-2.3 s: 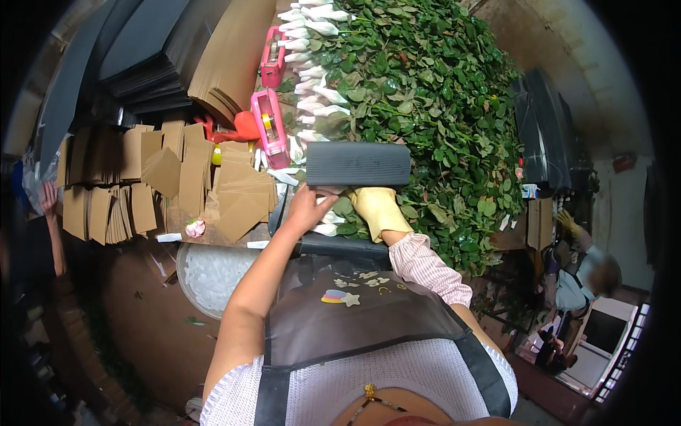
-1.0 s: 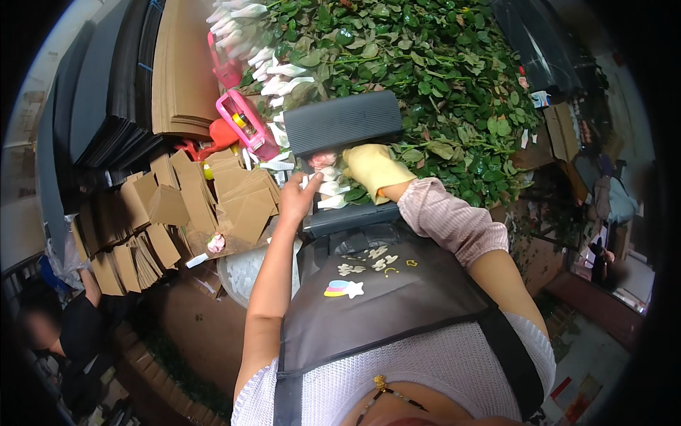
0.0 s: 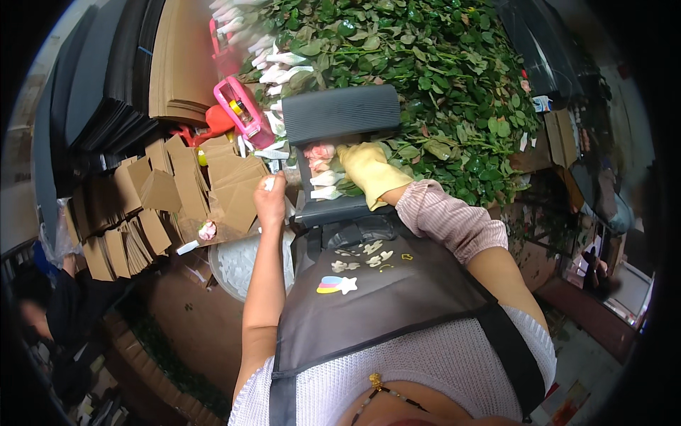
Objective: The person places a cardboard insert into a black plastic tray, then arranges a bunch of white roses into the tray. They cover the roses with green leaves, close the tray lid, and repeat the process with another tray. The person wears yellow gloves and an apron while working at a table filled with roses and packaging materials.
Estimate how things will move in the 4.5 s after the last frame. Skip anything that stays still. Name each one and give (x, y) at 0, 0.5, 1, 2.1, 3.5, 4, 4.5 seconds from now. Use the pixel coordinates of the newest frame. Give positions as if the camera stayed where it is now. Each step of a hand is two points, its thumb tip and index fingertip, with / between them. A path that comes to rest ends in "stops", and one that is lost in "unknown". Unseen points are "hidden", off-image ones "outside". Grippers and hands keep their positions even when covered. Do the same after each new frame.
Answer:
pale pink rose: (327, 179) (327, 179) (327, 179) (327, 179) (319, 170) (315, 155) (312, 157)
white mesh bud sleeves: (269, 184) (294, 189) (288, 200) hidden hidden hidden hidden
left hand: (281, 171)/(284, 179) (304, 180)/(307, 190) (302, 194)/(293, 200) (283, 242)/(276, 246) (327, 176)/(318, 167) (325, 164)/(310, 150) (319, 165)/(310, 158)
right hand: (350, 169)/(346, 149) (349, 170)/(347, 150) (337, 185)/(337, 174) (372, 193)/(364, 192) (342, 170)/(341, 162) (338, 159)/(338, 157) (331, 162)/(332, 154)

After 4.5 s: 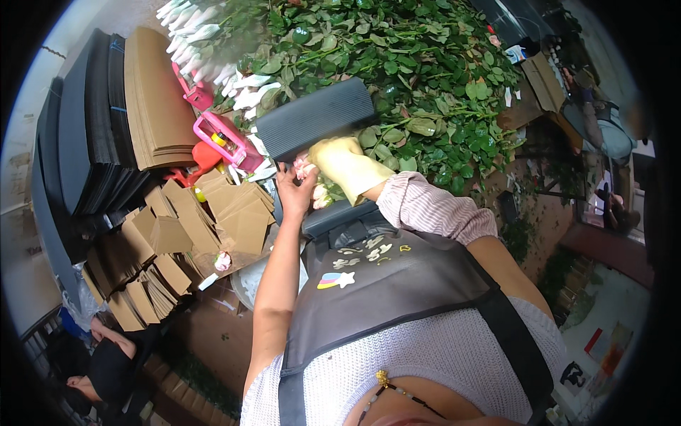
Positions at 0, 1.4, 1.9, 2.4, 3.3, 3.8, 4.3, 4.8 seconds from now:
black corrugated wrapping sheet: (321, 136) (338, 178) (342, 166) (338, 139) (340, 164) stops
brown cardboard insert: (249, 228) (249, 228) (249, 228) (245, 232) (323, 175) stops
long-stemmed rose: hidden hidden hidden hidden hidden hidden (370, 86) (363, 35)
left hand: (314, 172)/(303, 168) (326, 185)/(317, 173) (343, 186)/(349, 152) (348, 174)/(349, 146) (303, 193)/(301, 173) (318, 192)/(316, 185) (315, 191)/(316, 184) (313, 195)/(314, 185)
right hand: (324, 167)/(323, 159) (358, 183)/(342, 153) (352, 212)/(350, 199) (240, 232)/(241, 228) (335, 164)/(345, 170) (331, 55)/(331, 48) (394, 113)/(385, 109) (358, 48)/(356, 43)

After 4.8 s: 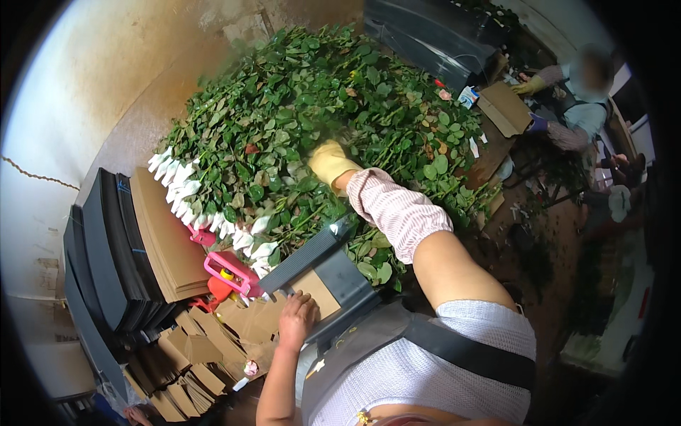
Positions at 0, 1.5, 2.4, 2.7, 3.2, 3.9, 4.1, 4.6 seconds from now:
long-stemmed rose: (319, 154) (357, 289) (357, 289) (357, 289) (357, 289) hidden hidden hidden
long-stemmed rose: hidden (336, 140) (398, 249) (387, 246) (362, 272) stops
long-stemmed rose: hidden hidden hidden hidden hidden hidden (210, 118) (265, 175)
left hand: (314, 308)/(312, 300) (322, 319)/(322, 305) (322, 316)/(309, 295) (319, 317)/(311, 304) (323, 320)/(318, 302) (327, 321)/(323, 306) (327, 323)/(325, 307) (326, 321)/(319, 308)
right hand: (320, 168)/(318, 161) (333, 143)/(319, 139) (428, 233)/(423, 232) (410, 241)/(399, 231) (397, 254)/(387, 251) (213, 102)/(194, 94) (223, 114)/(213, 114) (265, 178)/(258, 174)

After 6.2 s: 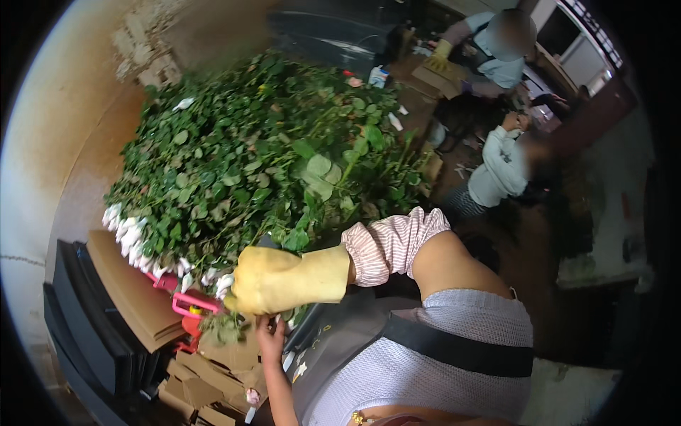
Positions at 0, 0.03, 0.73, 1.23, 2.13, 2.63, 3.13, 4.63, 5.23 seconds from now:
long-stemmed rose: (282, 256) (282, 255) (307, 258) (307, 258) (307, 258) (307, 258) hidden hidden hidden
long-stemmed rose: hidden hidden hidden hidden (236, 166) (207, 152) (298, 243) (317, 254) (317, 254)
long-stemmed rose: hidden hidden hidden hidden hidden hidden hidden (258, 190) (267, 142)
left hand: (281, 318)/(276, 313) (281, 319)/(275, 312) (284, 321)/(274, 304) (288, 317)/(278, 302) (282, 306)/(277, 301) (281, 307)/(277, 301) (284, 310)/(262, 299) (280, 305)/(259, 295) (278, 303)/(256, 291)
right hand: (250, 298)/(251, 294) (256, 299)/(258, 294) (264, 222)/(247, 204) (194, 141)/(175, 139) (247, 170)/(236, 165) (212, 151)/(206, 151) (306, 220)/(283, 231) (276, 174)/(260, 181) (281, 141)/(263, 139)

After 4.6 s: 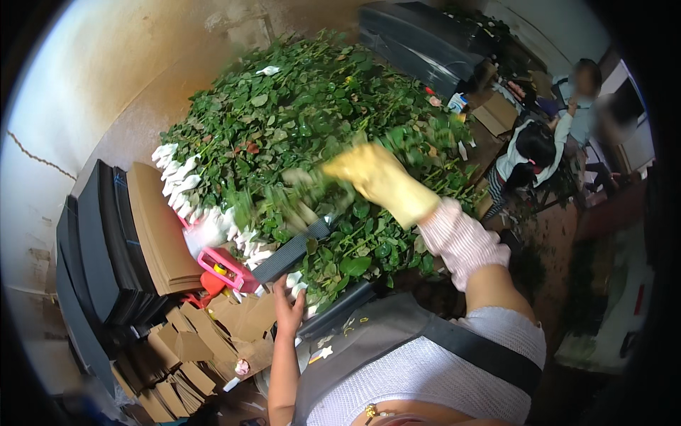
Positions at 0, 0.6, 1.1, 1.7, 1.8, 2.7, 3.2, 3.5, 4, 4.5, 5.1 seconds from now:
long-stemmed rose: (325, 176) (350, 133) (316, 161) (350, 231) (353, 233) (344, 241) (340, 243) (333, 246) stops
white mesh bud sleeves: hidden hidden hidden (287, 273) (295, 274) (292, 279) (285, 289) (263, 313) (265, 313) (271, 306) (303, 311)
left hand: (303, 291)/(286, 275) (301, 288)/(285, 270) (295, 287)/(278, 270) (309, 286)/(291, 272) (310, 284)/(294, 270) (280, 289)/(282, 286) (287, 278)/(291, 280) (255, 305)/(258, 311) (270, 303)/(270, 310) (270, 306)/(276, 312) (314, 314)/(311, 312)
right hand: (347, 166)/(329, 167) (362, 136)/(346, 129) (303, 192)/(301, 187) (379, 222)/(369, 216) (380, 225)/(371, 218) (320, 259)/(324, 252) (317, 262)/(320, 254) (319, 267)/(319, 252) (323, 277)/(316, 254) (330, 281)/(318, 254) (333, 300)/(333, 291)

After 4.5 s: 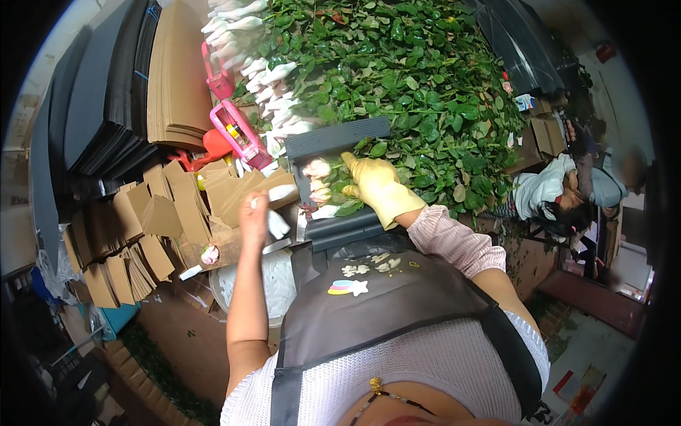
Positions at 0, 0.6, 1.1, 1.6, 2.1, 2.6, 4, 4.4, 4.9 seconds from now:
long-stemmed rose: (351, 207) (350, 208) (353, 191) (329, 188) (316, 196) (342, 207) stops
white mesh bud sleeves: (272, 195) (304, 212) (292, 204) (283, 205) hidden hidden hidden hidden hidden
pale pink rose: (321, 195) (321, 195) (321, 195) (321, 195) (321, 195) (321, 195) (325, 195) (356, 180) (358, 186)
left hand: (273, 194)/(276, 203) (315, 220)/(311, 216) (296, 208)/(295, 203) (282, 205)/(281, 204) (276, 211)/(275, 211) (263, 238)/(263, 236) (334, 203)/(314, 178) (335, 203)/(313, 177) (332, 201)/(303, 173)
right hand: (349, 190)/(349, 157) (346, 211)/(347, 202) (334, 206)/(335, 200) (304, 183)/(301, 182) (288, 175)/(275, 184) (342, 207)/(340, 204) (340, 186)/(343, 178) (358, 181)/(354, 175) (360, 188)/(357, 182)

